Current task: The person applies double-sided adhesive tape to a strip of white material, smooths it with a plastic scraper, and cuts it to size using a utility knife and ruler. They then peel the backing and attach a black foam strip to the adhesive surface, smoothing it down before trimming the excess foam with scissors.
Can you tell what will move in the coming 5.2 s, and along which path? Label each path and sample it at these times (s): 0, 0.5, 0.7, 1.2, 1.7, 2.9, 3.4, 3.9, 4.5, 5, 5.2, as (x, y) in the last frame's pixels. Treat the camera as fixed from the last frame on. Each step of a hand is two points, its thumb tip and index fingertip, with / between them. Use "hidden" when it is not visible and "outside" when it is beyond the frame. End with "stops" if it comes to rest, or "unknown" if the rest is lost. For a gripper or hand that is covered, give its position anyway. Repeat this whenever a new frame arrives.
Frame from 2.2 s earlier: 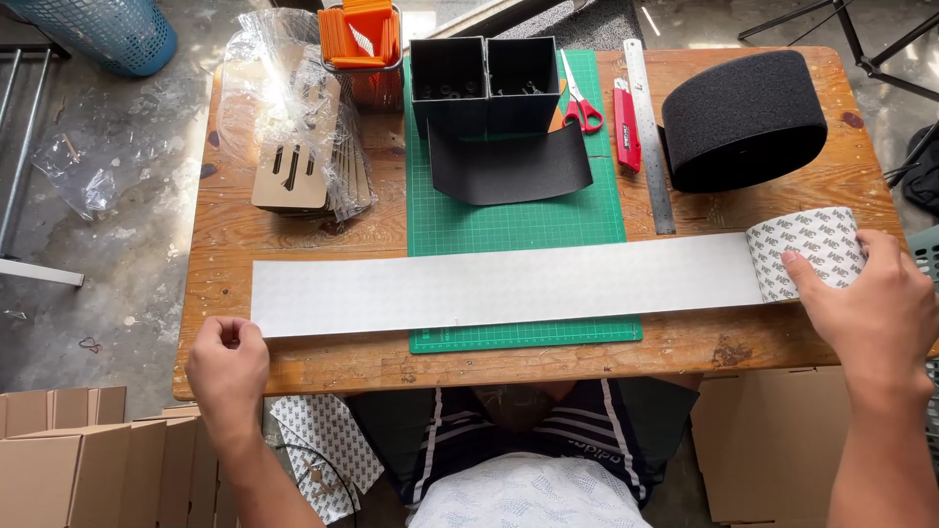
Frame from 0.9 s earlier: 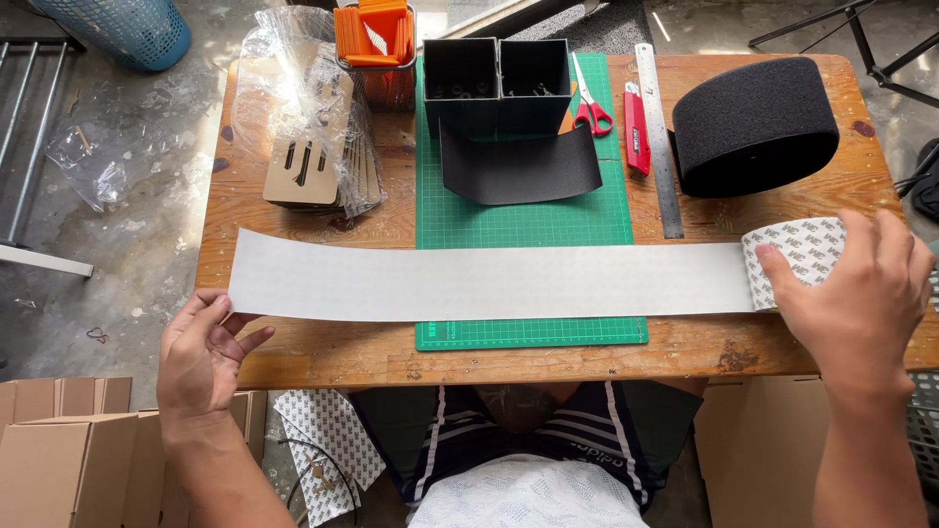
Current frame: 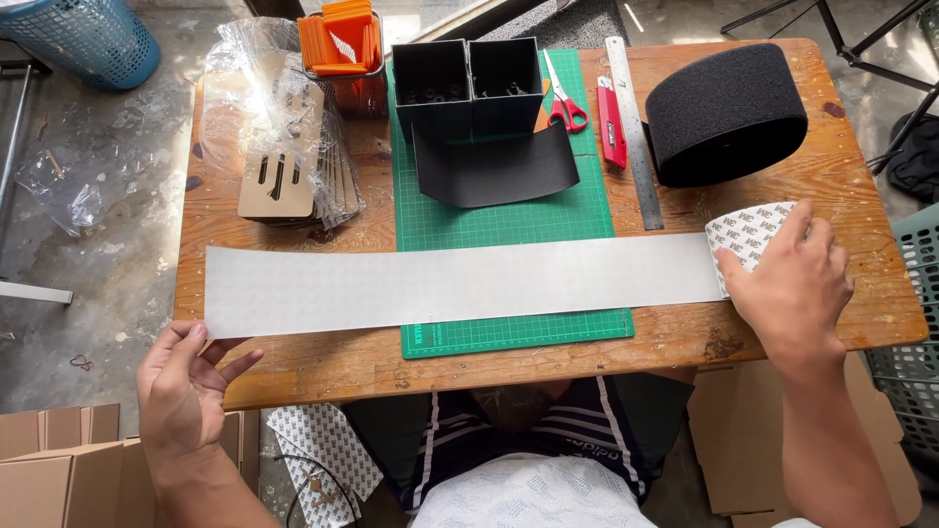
roll of white double-sided tape with unrolled strip: (528, 277) (524, 279) (525, 281) (531, 282) (617, 275) (576, 268) stops
left hand: (200, 330)/(202, 339) (201, 337)/(205, 345) (197, 336)/(200, 342) (214, 321)/(223, 330) (473, 293)/(469, 297) (419, 304)/(427, 295) (429, 303)/(426, 307) (436, 307)/(431, 310) (437, 308)/(427, 315) (438, 317)/(428, 312) (437, 319)/(428, 295)
right hand: (720, 250)/(812, 203) (716, 256)/(799, 213) (717, 255)/(798, 212) (683, 227)/(717, 208) (486, 265)/(493, 278) (594, 262)/(608, 277) (607, 259)/(636, 278) (619, 258)/(645, 279) stops

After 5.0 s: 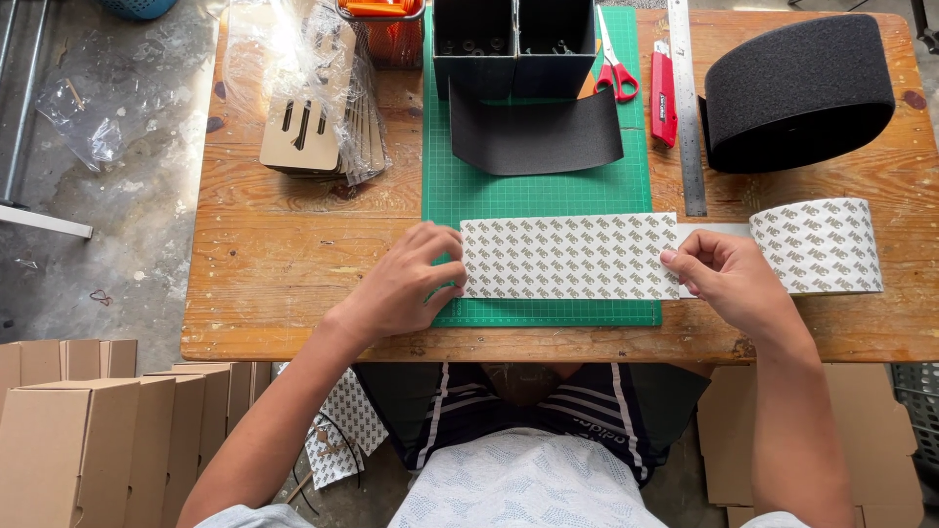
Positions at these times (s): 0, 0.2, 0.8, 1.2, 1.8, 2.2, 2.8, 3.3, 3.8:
left hand: (465, 291)/(455, 285) (461, 292)/(454, 267) (462, 290)/(468, 278) stops
right hand: (663, 253)/(688, 279) (663, 253)/(688, 278) (659, 260)/(679, 283) (657, 260)/(675, 282) (656, 260)/(665, 277) stops

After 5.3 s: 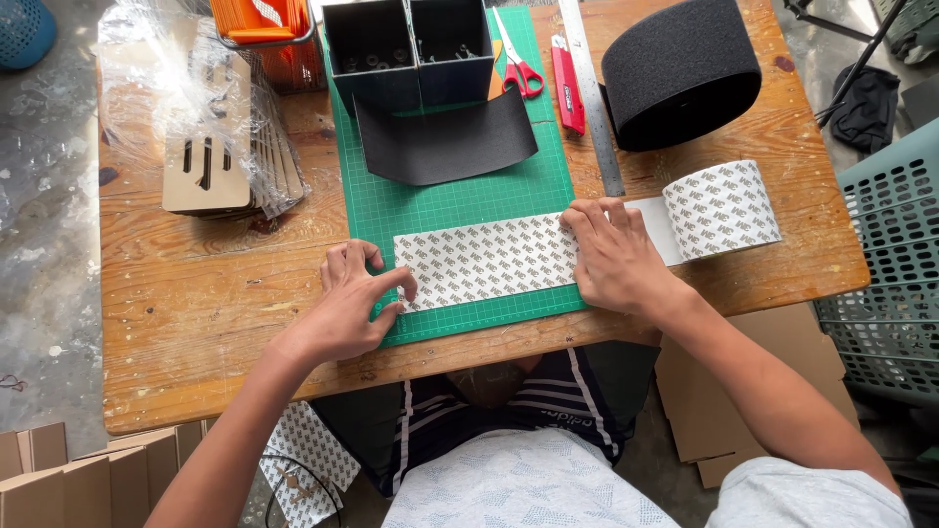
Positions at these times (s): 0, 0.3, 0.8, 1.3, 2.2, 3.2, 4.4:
orange plastic scraper: (494, 81) (494, 81) (494, 81) (496, 82) (516, 85) (438, 301) (410, 249)
left hand: (399, 311)/(406, 295) (396, 310)/(403, 293) (417, 319)/(424, 309) (430, 325)/(435, 318) (424, 326)/(426, 324) (510, 366)/(497, 311) (435, 306)/(422, 277)
right hand: (592, 263)/(567, 227) (592, 262)/(563, 217) (527, 67)/(511, 73) (499, 70)/(513, 66) (531, 63)/(530, 59) (459, 320)/(451, 311) (415, 258)/(411, 261)

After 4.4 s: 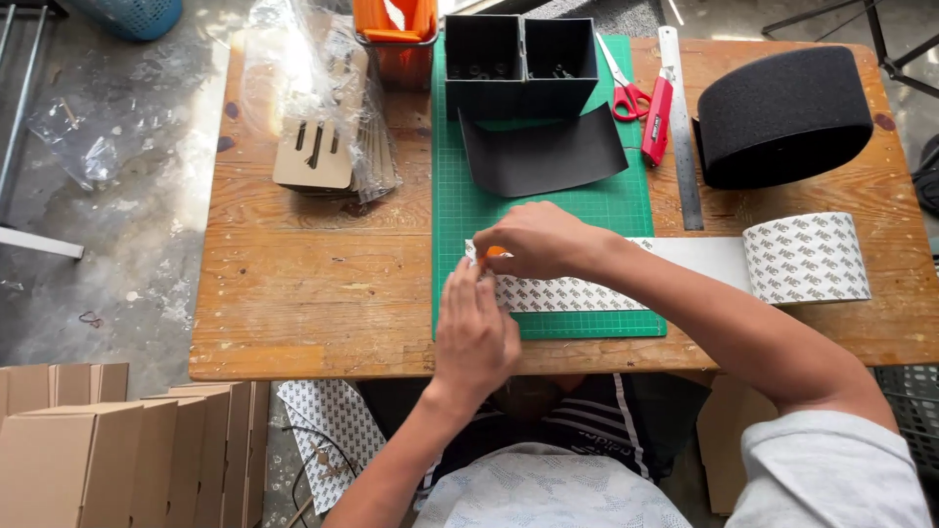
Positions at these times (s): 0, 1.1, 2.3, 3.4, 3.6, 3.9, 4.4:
orange plastic scraper: (494, 252) (559, 258) (540, 291) (656, 288) (648, 296) (642, 296) (631, 296)
left hand: (504, 310)/(496, 280) (481, 304)/(484, 284) (463, 308)/(481, 281) (565, 351)/(571, 321) (675, 399)/(696, 365) (697, 404)/(693, 331) (702, 391)/(672, 327)
right hand: (492, 261)/(486, 265) (571, 274)/(559, 269) (553, 309)/(545, 303) (666, 300)/(654, 294) (666, 312)/(651, 307) (659, 314)/(648, 308) (639, 311)/(632, 312)

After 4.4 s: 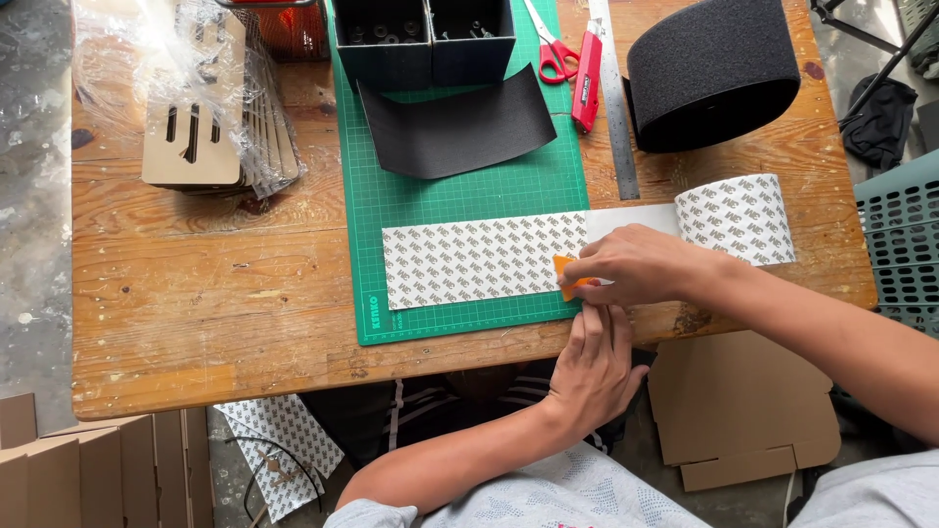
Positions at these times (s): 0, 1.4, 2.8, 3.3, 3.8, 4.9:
orange plastic scraper: (571, 276) (561, 262) (517, 245) (382, 242) (485, 229) (477, 236)
left hand: (646, 365)/(614, 305) (634, 366)/(606, 318) (603, 317)/(588, 274) (601, 322)/(600, 291) (590, 314)/(583, 262) (443, 286)/(453, 255)
right hand: (580, 291)/(573, 292) (570, 275)/(557, 274) (530, 261)/(519, 262) (401, 252)/(393, 249) (501, 232)/(491, 228) (472, 241)/(466, 239)

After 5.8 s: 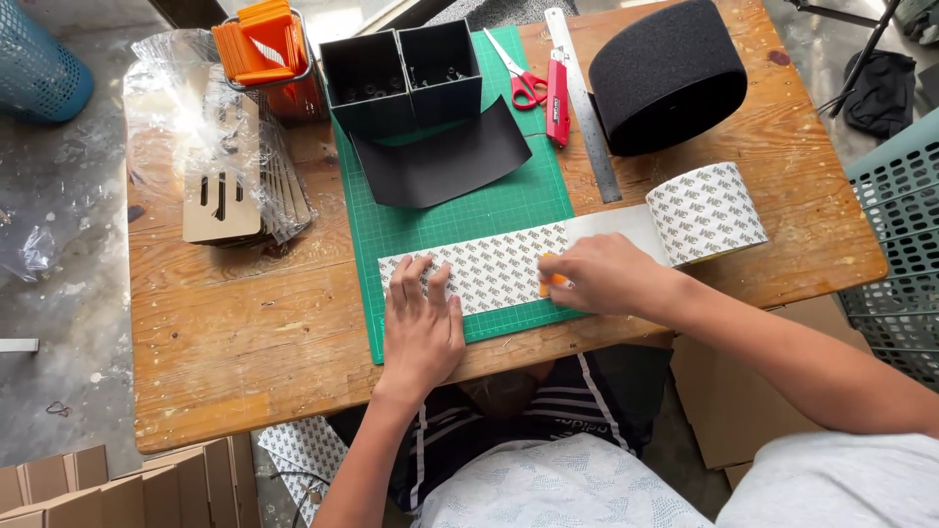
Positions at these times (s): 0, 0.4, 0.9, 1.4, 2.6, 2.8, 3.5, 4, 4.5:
orange plastic scraper: (552, 276) (581, 273) (487, 219) (487, 219) (546, 120) (548, 116) (513, 84) (525, 78) (502, 46)
red-handled scissors: (519, 78) (519, 78) (519, 78) (519, 78) (595, 110) (623, 164) (636, 237) (620, 244) (614, 252)
red utility knife: (558, 100) (558, 100) (558, 100) (554, 81) (627, 123) (664, 182) (676, 257) (662, 262) (656, 271)
left hand: (453, 296)/(449, 273) (456, 300)/(452, 275) (457, 311)/(442, 276) (533, 274)/(518, 236) (611, 190)/(562, 133) (612, 179)/(566, 126) (596, 174)/(551, 113) (587, 158)/(552, 116) (561, 110)/(517, 80)
right hand: (556, 290)/(549, 284) (584, 279)/(578, 268) (519, 153)/(527, 161) (550, 96)/(573, 71) (593, 145)/(614, 153) (629, 200)/(636, 203) (638, 270)/(639, 261) (629, 275)/(627, 269) (627, 286)/(625, 279)

